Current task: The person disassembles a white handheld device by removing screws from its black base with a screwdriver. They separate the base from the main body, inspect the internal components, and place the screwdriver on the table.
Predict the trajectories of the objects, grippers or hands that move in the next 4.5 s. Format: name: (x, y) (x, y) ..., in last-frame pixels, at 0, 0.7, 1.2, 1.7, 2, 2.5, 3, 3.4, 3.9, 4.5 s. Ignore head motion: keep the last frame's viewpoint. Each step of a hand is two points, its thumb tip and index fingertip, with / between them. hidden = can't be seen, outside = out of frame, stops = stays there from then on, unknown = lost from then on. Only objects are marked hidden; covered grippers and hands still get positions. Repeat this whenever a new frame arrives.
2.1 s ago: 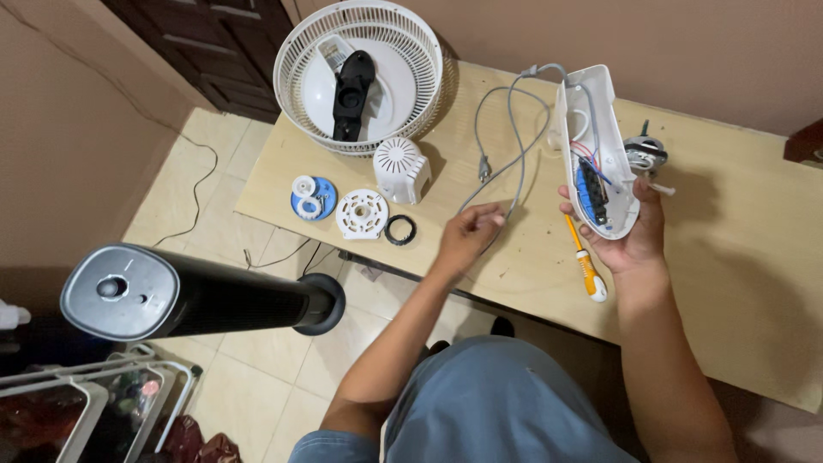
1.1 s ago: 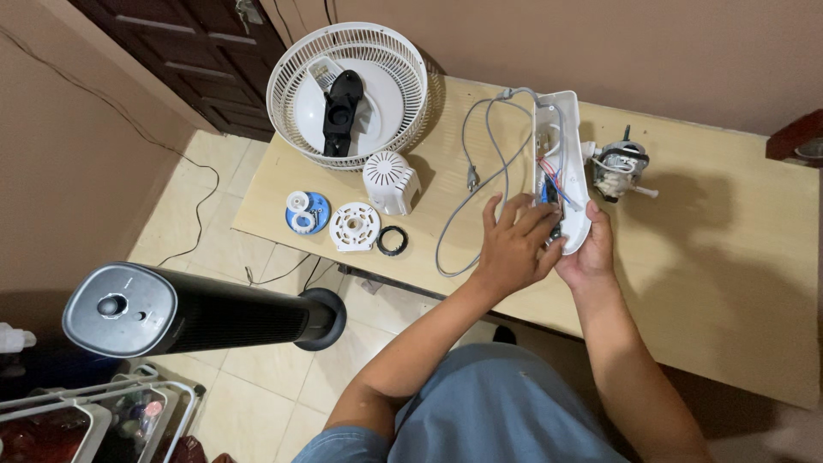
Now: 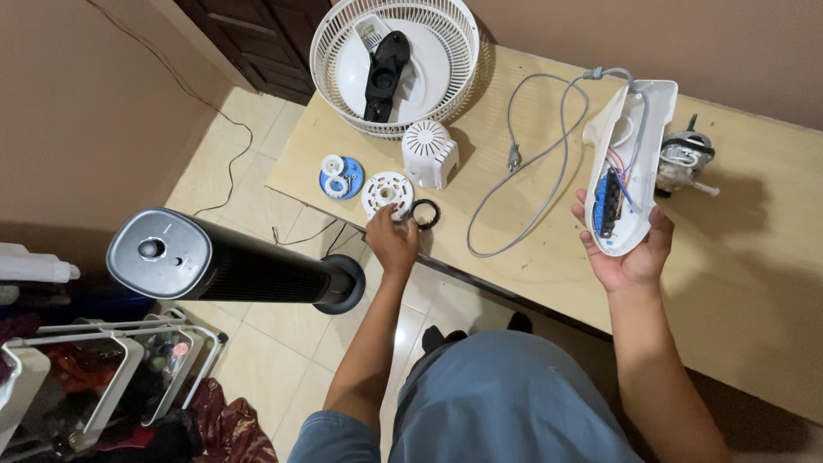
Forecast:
white plastic fan housing: (629, 167) (612, 171) (614, 182) (610, 177) (617, 180) (626, 171) (618, 186) (623, 169) (625, 173) (625, 178)
black base plate: (385, 77) (375, 69) (371, 51) (482, 113) (543, 174) (586, 205) (594, 216) (606, 205) (599, 215) (601, 213)
left hand: (412, 223)/(392, 205) (393, 101)/(351, 75) (386, 76)/(385, 78) (439, 147)/(496, 146) (493, 202)/(542, 204) (534, 223)/(547, 219) (525, 238)/(532, 203) (553, 135)/(549, 157) (560, 190)/(570, 140) (583, 177)/(590, 127)
right hand: (660, 211)/(611, 180) (641, 216)/(597, 185) (644, 224)/(605, 188) (639, 218)/(595, 185) (646, 222)/(600, 190) (647, 228)/(611, 199) (644, 230)/(603, 203) (645, 226)/(606, 208) (645, 229)/(605, 196) (643, 229)/(601, 196)

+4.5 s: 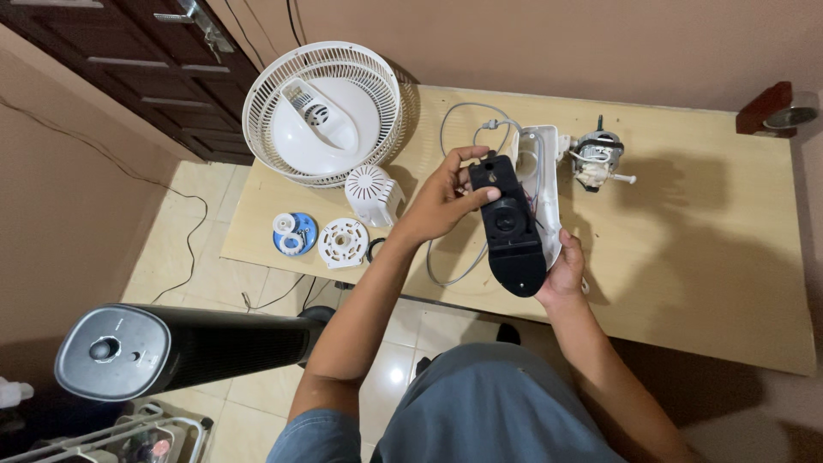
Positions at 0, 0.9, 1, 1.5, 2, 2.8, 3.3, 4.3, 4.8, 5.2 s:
white plastic fan housing: (540, 186) hidden hidden hidden hidden hidden (514, 182) (507, 204) (511, 193) (514, 185)
black base plate: (508, 225) (524, 211) (524, 211) (523, 211) (523, 197) (513, 207) (506, 213) (475, 214) (500, 215) (501, 212)
left hand: (494, 195)/(490, 151) (518, 176)/(514, 149) (518, 177)/(514, 149) (517, 178)/(513, 153) (515, 159)/(509, 139) (501, 174)/(498, 154) (487, 181)/(490, 164) (442, 183)/(444, 164) (476, 187)/(479, 169) (479, 181)/(478, 163)
right hand: (565, 229)/(527, 206) (559, 237)/(519, 218) (557, 238)/(519, 217) (558, 238)/(520, 216) (558, 235)/(516, 213) (558, 236)/(517, 223) (553, 239)/(510, 230) (543, 238)/(506, 219) (544, 243)/(510, 230) (545, 239)/(511, 230)

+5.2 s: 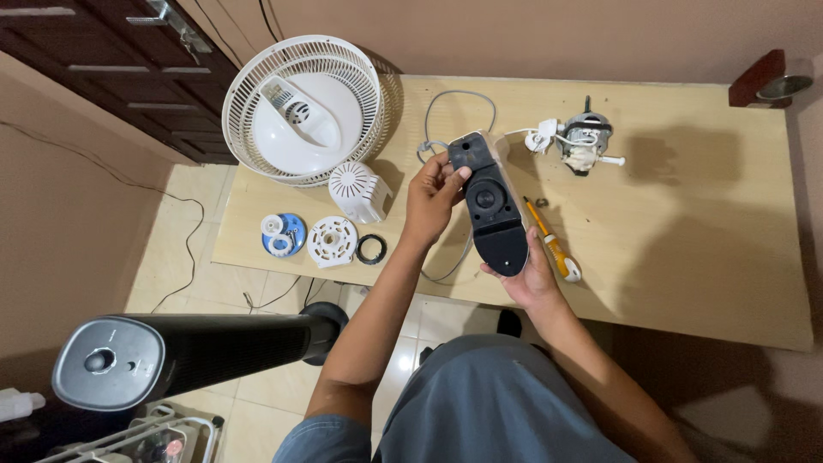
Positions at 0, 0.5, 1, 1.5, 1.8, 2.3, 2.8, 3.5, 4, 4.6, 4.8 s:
white plastic fan housing: (503, 174) (504, 189) (506, 205) (507, 204) (506, 205) (508, 202) (509, 198) (509, 196) (513, 183) (517, 168) (518, 166)
black base plate: (489, 203) (497, 203) (506, 210) (510, 214) (508, 214) (507, 214) (507, 214) (508, 210) (522, 198) (548, 186) (550, 184)
grey power cord: (424, 148) (424, 148) (436, 140) (438, 139) (438, 142) (430, 172) stops
left hand: (465, 172)/(464, 153) (480, 172)/(463, 154) (471, 158)/(461, 131) (483, 167)/(478, 142) (482, 167)/(476, 138) (503, 185)/(490, 147) (503, 187)/(492, 149) (496, 186)/(492, 140) (495, 184)/(486, 144) (528, 203)/(522, 182) (530, 200)/(523, 180)
right hand: (536, 227)/(502, 219) (538, 233)/(508, 220) (546, 242)/(516, 226) (552, 246)/(515, 225) (551, 249)/(512, 225) (546, 247)/(515, 228) (548, 247)/(515, 228) (521, 247)/(522, 221) (531, 235)/(522, 225) (556, 223)/(537, 212) (558, 222)/(538, 213)

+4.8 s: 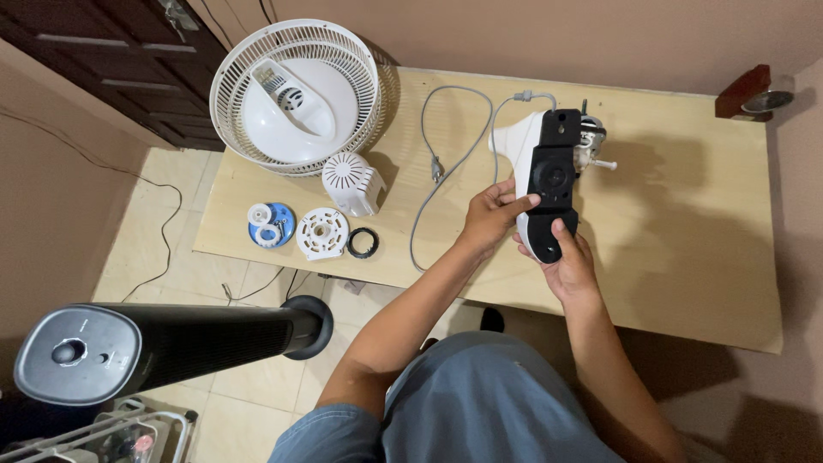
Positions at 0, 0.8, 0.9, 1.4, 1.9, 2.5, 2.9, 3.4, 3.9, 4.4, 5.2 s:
white plastic fan housing: (522, 165) (525, 153) (524, 151) (531, 150) (510, 142) (481, 152) (488, 142) (511, 134) (539, 101) (530, 95) (505, 116)
black base plate: (553, 184) (557, 171) (558, 168) (566, 166) (540, 157) (476, 149) (464, 144) (531, 121) (578, 96) (570, 94) (542, 119)
left hand: (533, 199)/(525, 179) (535, 189)/(530, 189) (531, 183)/(531, 187) (538, 187)/(538, 186) (506, 195)/(506, 178) (447, 197)/(448, 175) (432, 190)/(436, 170) (540, 207)/(505, 144) (595, 181)/(557, 116) (580, 181)/(545, 112) (522, 134)/(523, 142)
right hand: (560, 222)/(539, 212) (570, 207)/(547, 201) (573, 205)/(549, 200) (584, 199)/(553, 197) (543, 204)/(561, 178) (489, 209)/(502, 168) (473, 216)/(487, 166) (562, 170)/(560, 135) (620, 143)/(609, 114) (602, 130)/(597, 112) (548, 166)/(566, 134)

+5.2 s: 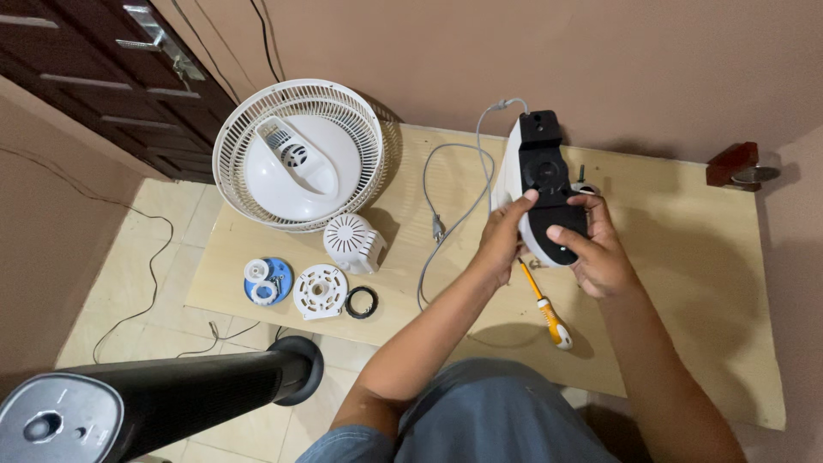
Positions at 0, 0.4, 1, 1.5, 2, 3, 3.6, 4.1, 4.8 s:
white plastic fan housing: (513, 180) (503, 189) (496, 209) (492, 231) hidden hidden hidden (496, 224) (498, 222)
black base plate: (549, 185) (535, 197) (515, 218) (510, 244) (516, 261) (515, 238) (515, 231) (518, 229) (522, 227)
orange and white screwdriver: (548, 309) (548, 309) (548, 309) (548, 309) (548, 309) (547, 299) (667, 310) (614, 349) (605, 349)
left hand: (530, 199)/(529, 203) (521, 209)/(528, 220) (510, 236)/(512, 237) (505, 262)/(510, 255) (508, 278)/(513, 270) (513, 257)/(519, 255) (510, 248)/(516, 249) (511, 246)/(516, 247) (515, 243)/(520, 244)
right hand: (556, 232)/(573, 201) (555, 241)/(569, 208) (539, 248)/(532, 238) (525, 257)/(524, 246) (522, 216)/(524, 185) (548, 319)/(556, 305) (681, 312)/(709, 304) (622, 337)/(656, 329) (610, 345)/(641, 330)

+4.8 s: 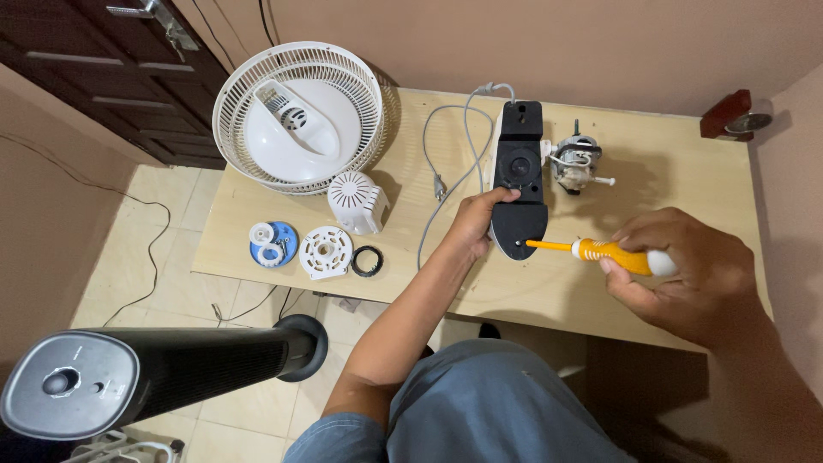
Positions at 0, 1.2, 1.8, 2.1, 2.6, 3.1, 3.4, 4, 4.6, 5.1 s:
orange and white screwdriver: (599, 252) (602, 256) (609, 252) (611, 253) (615, 251) (602, 251) (590, 256) (583, 261) (571, 253) (557, 254)
right hand: (604, 262)/(633, 240) (609, 263)/(640, 244) (619, 253)/(650, 241) (621, 255)/(651, 244) (625, 251)/(652, 241) (602, 261)/(636, 241) (595, 276)/(620, 249) (587, 276)/(610, 255) (571, 275)/(592, 249) (581, 278)/(569, 245)

